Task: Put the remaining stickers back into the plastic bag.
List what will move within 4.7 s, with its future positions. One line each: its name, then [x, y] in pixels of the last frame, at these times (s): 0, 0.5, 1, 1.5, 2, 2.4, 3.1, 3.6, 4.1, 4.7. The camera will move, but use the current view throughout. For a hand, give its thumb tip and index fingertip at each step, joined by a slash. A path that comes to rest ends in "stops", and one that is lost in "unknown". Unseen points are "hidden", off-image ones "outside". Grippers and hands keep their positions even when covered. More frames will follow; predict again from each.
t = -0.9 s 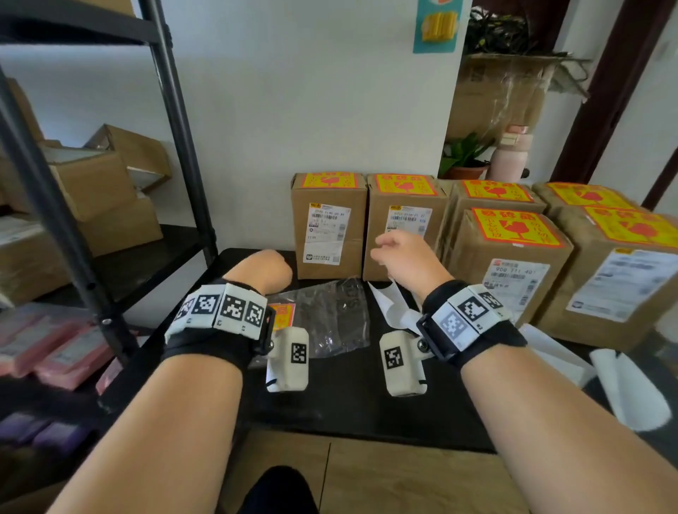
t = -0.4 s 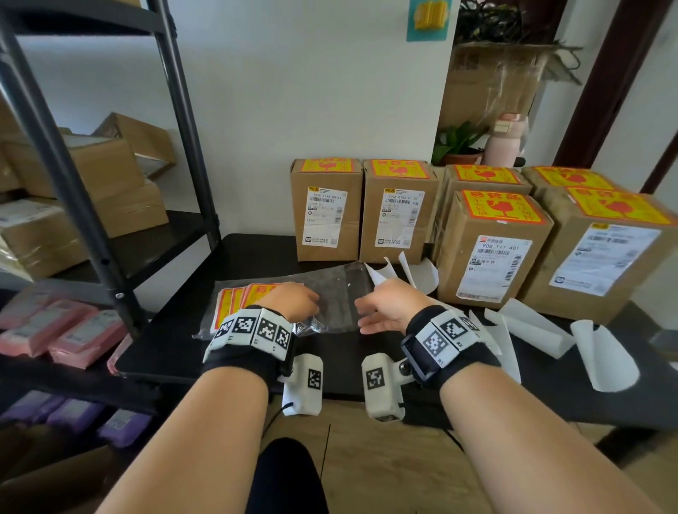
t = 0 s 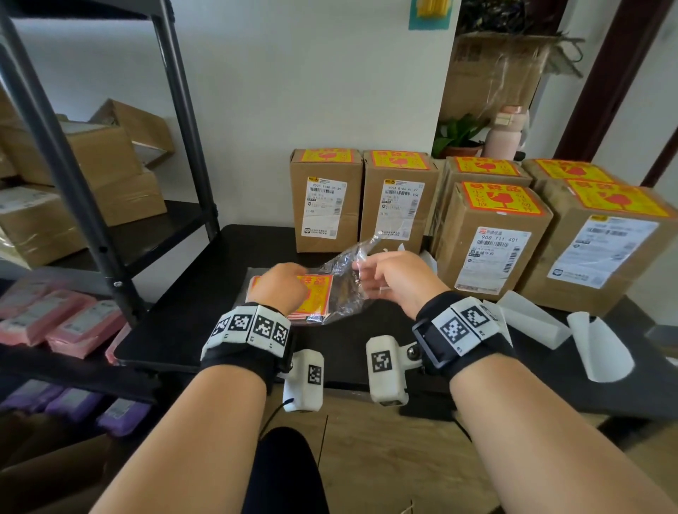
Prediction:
clear plastic bag of yellow-red stickers: [312, 291] [286, 294] [281, 295] [287, 297] [295, 302] [304, 295] [306, 286] [306, 280] [312, 285] [314, 286]
left hand: [298, 288]/[307, 273] [262, 288]/[269, 272] [266, 288]/[258, 284] [264, 299]/[260, 296] [280, 290]/[287, 278] [314, 246]/[318, 251] [306, 274]/[260, 246] [281, 287]/[283, 285] [285, 271]/[276, 260] [304, 297]/[302, 278]
right hand: [366, 274]/[353, 270] [307, 280]/[294, 285] [307, 278]/[306, 284] [298, 284]/[316, 284] [316, 296]/[335, 293] [325, 294]/[337, 297] [334, 262]/[334, 279] [329, 254]/[332, 263] [338, 268]/[350, 266] [334, 261]/[318, 257]

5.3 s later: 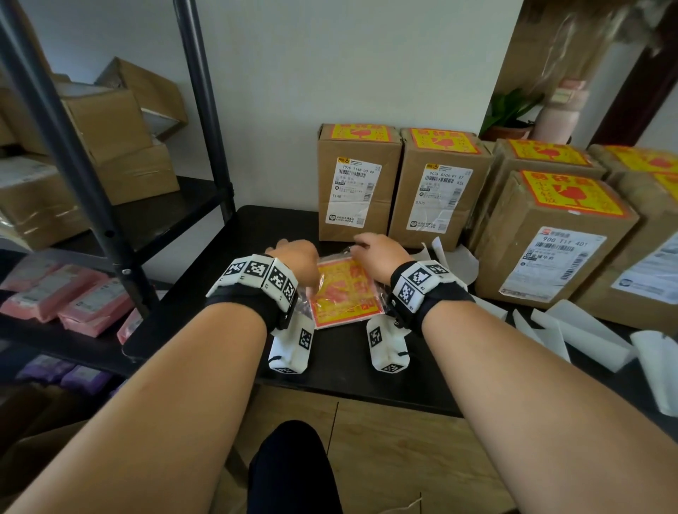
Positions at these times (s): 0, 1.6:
left hand: [317, 298]/[314, 277] [304, 292]/[296, 294]
right hand: [353, 245]/[352, 242] [356, 288]/[352, 285]

